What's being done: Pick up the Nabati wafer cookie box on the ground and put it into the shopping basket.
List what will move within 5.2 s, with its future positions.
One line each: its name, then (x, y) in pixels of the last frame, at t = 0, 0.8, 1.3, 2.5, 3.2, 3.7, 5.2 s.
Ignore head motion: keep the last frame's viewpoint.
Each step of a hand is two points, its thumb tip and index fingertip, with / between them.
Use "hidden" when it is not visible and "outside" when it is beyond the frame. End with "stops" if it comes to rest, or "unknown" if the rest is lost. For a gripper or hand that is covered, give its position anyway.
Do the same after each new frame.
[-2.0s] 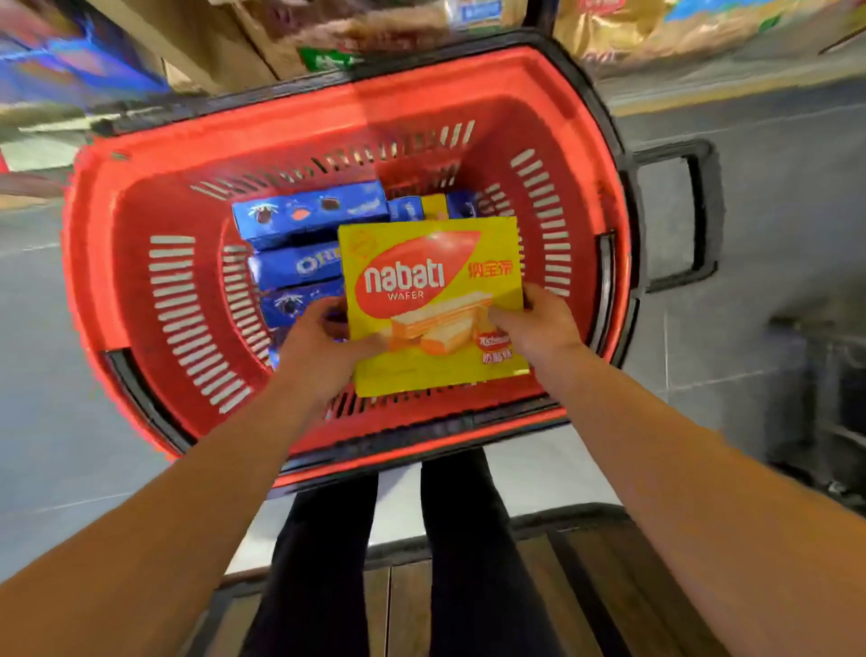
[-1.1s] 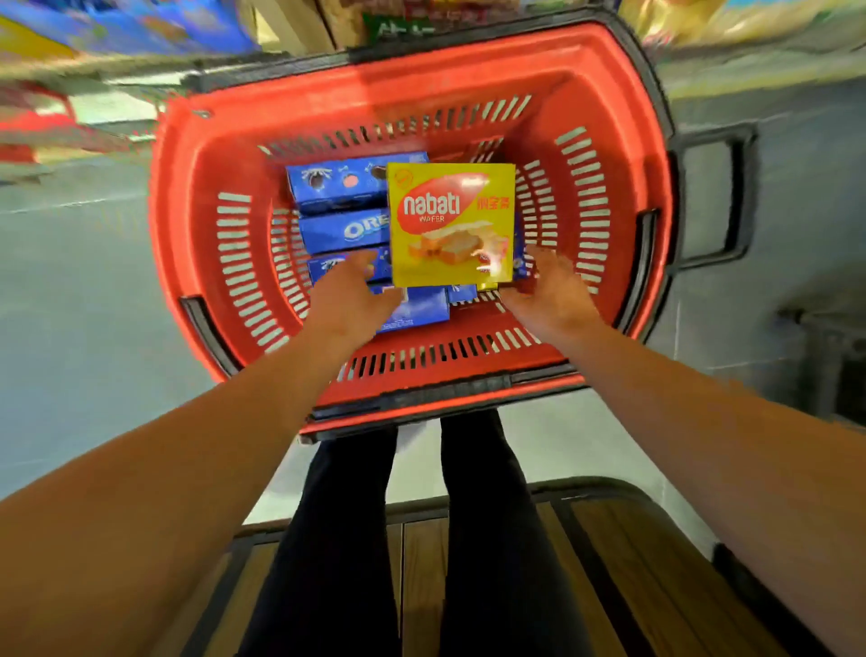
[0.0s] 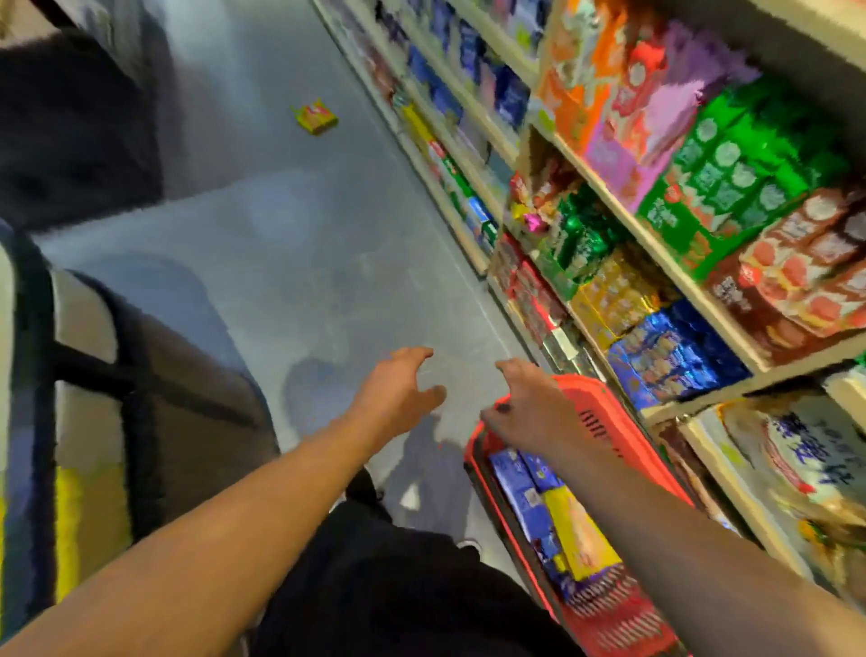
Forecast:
yellow Nabati wafer box: (317, 118) (317, 118) (317, 118) (317, 118) (317, 118) (310, 119) (307, 7)
left hand: (442, 390)/(428, 349) (193, 263)/(178, 242) (225, 144)/(211, 136) outside outside/(249, 8) (292, 91)/(287, 98) outside
right hand: (481, 411)/(499, 372) (265, 265)/(275, 232) (271, 148)/(283, 134) outside (270, 3)/(282, 8) (306, 91)/(312, 95) outside

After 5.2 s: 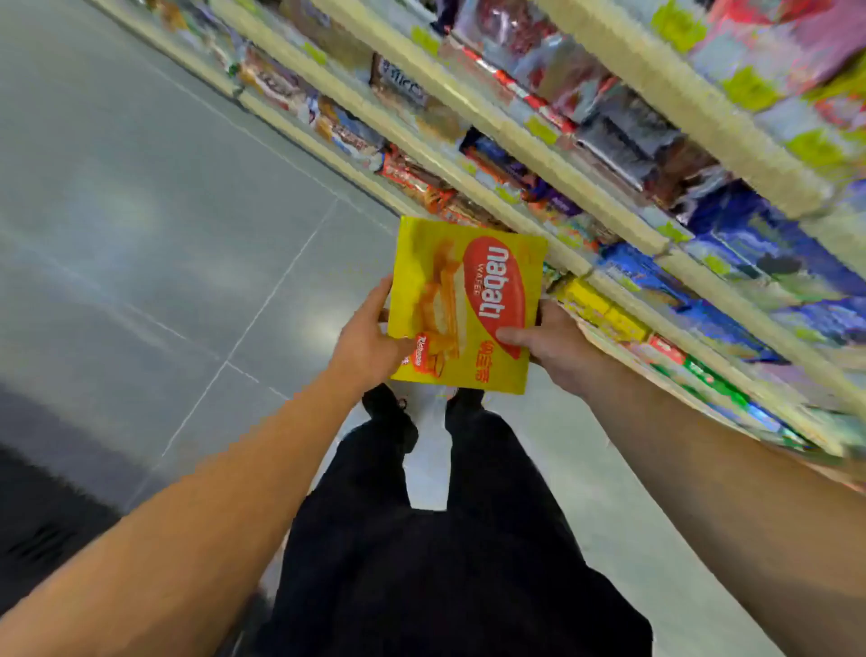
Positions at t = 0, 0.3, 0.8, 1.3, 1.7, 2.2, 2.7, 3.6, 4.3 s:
yellow Nabati wafer box: (464, 305) (601, 408) outside outside outside outside outside outside outside
left hand: (426, 341)/(409, 280) (583, 459)/(584, 396) outside outside outside outside outside outside outside
right hand: (490, 338)/(496, 311) (650, 491)/(660, 448) outside outside outside outside outside outside outside

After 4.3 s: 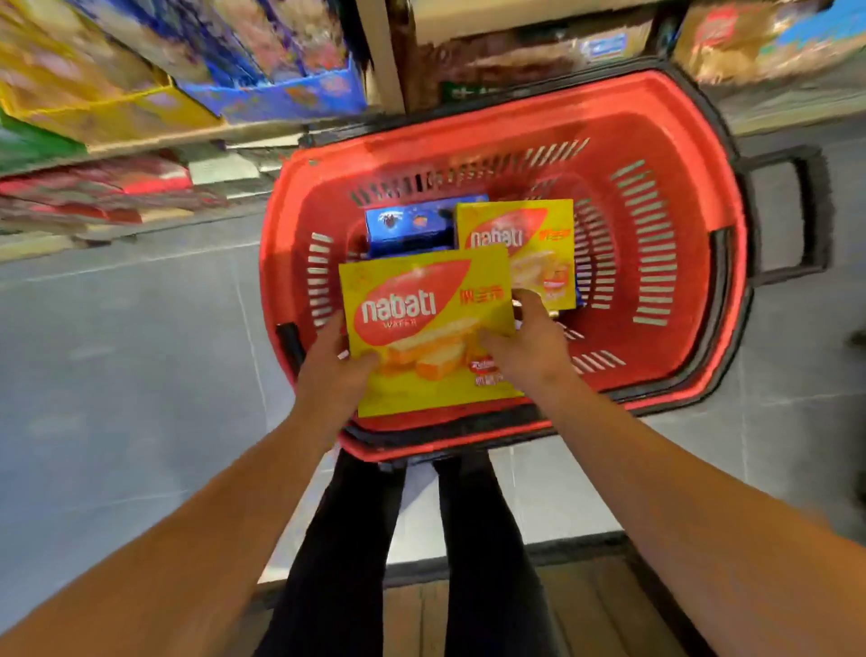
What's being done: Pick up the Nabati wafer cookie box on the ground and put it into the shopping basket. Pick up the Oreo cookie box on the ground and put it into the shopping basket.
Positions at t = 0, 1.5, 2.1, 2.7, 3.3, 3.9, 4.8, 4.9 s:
yellow Nabati wafer box: (432, 329) (389, 301) (389, 301) hidden hidden hidden hidden hidden
left hand: (387, 358)/(371, 306) outside outside outside outside outside outside outside
right hand: (482, 330)/(498, 297) outside/(452, 595) outside outside outside outside outside outside

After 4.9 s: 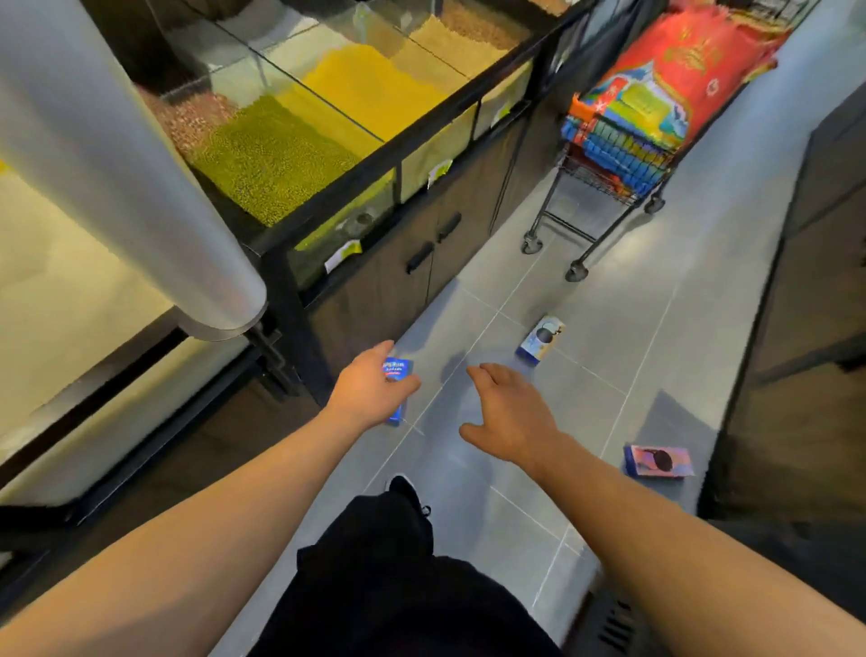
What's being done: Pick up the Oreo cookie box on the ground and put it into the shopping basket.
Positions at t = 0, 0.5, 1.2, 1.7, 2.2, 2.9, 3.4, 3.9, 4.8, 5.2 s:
blue and pink Oreo cake box: (396, 385) (396, 385) (396, 385) (396, 385) (383, 392) (457, 372) (522, 293) (588, 303) outside outside
left hand: (420, 378)/(392, 345) (404, 326)/(366, 317) (433, 364)/(394, 374) (427, 402)/(394, 408) (399, 401)/(364, 403) (487, 383)/(425, 390) (557, 325)/(491, 317) (629, 347)/(593, 352) outside outside
right hand: (462, 425)/(471, 365) (453, 342)/(436, 300) (458, 336)/(420, 326) (435, 377)/(409, 370) (407, 389)/(373, 377) (489, 362)/(430, 352) (514, 283)/(460, 254) (538, 261)/(518, 263) outside outside

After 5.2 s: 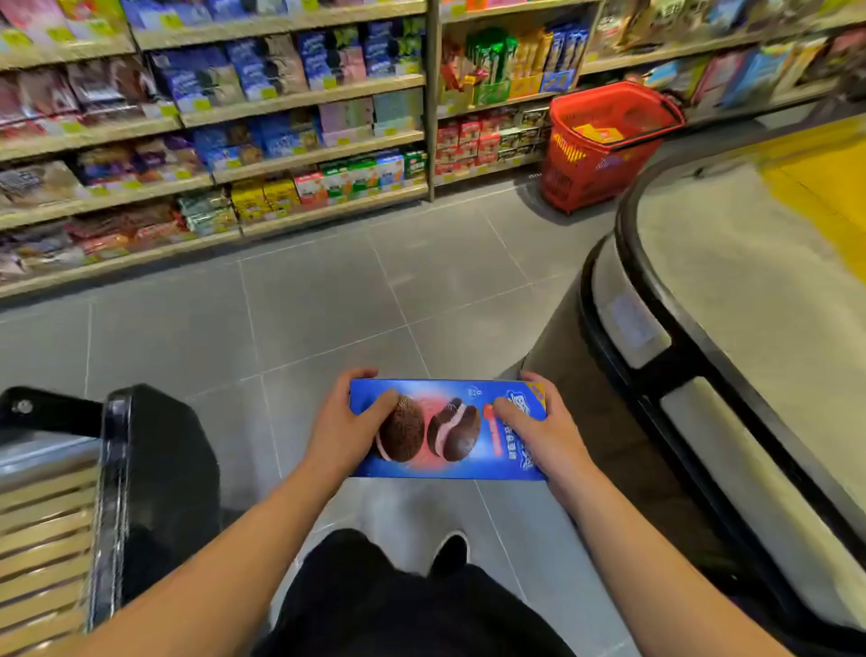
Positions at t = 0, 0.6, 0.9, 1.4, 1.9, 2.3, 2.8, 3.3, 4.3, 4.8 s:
blue and pink Oreo cake box: (448, 428) (428, 183) (473, 127) (548, 62) (606, 30) (633, 29) (645, 59) (629, 119) stops
left hand: (395, 391)/(378, 370) (394, 163)/(384, 170) (449, 100)/(441, 108) (523, 51)/(519, 47) (587, 24)/(584, 25) (621, 20)/(614, 24) (625, 60)/(619, 58) (616, 115)/(608, 114) (644, 27)/(645, 41) (599, 62)/(623, 72)
right hand: (491, 405)/(515, 377) (454, 160)/(472, 162) (499, 125)/(517, 125) (572, 57)/(583, 60) (629, 27)/(639, 32) (652, 36)/(658, 36) (658, 63)/(666, 69) (640, 117)/(642, 137) (637, 52)/(664, 59) (570, 78)/(591, 95)

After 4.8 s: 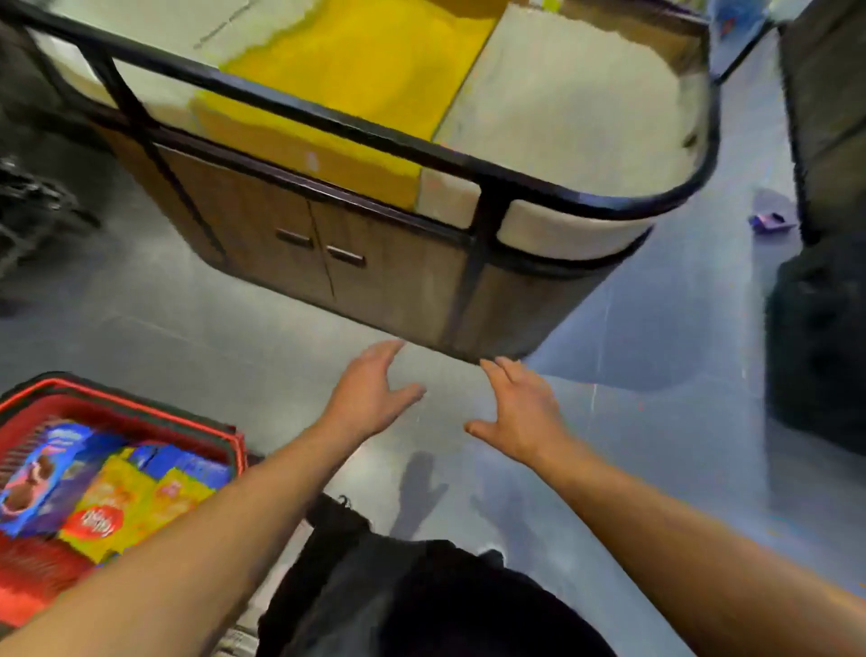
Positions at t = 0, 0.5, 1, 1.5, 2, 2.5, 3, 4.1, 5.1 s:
light blue coconut Oreo box: hidden (675, 169) (675, 169) (675, 169) (675, 169) (675, 169) (675, 169) (684, 166) outside
left hand: (421, 387)/(398, 342) (741, 390)/(713, 335) outside/(845, 229) outside outside/(865, 115) outside/(842, 49) (803, 64)/(781, 63) (683, 166)/(674, 165) (858, 21)/outside
right hand: (463, 425)/(484, 360) (774, 440)/(814, 397) outside outside outside outside (815, 88)/(816, 90) (683, 173)/(680, 177) outside

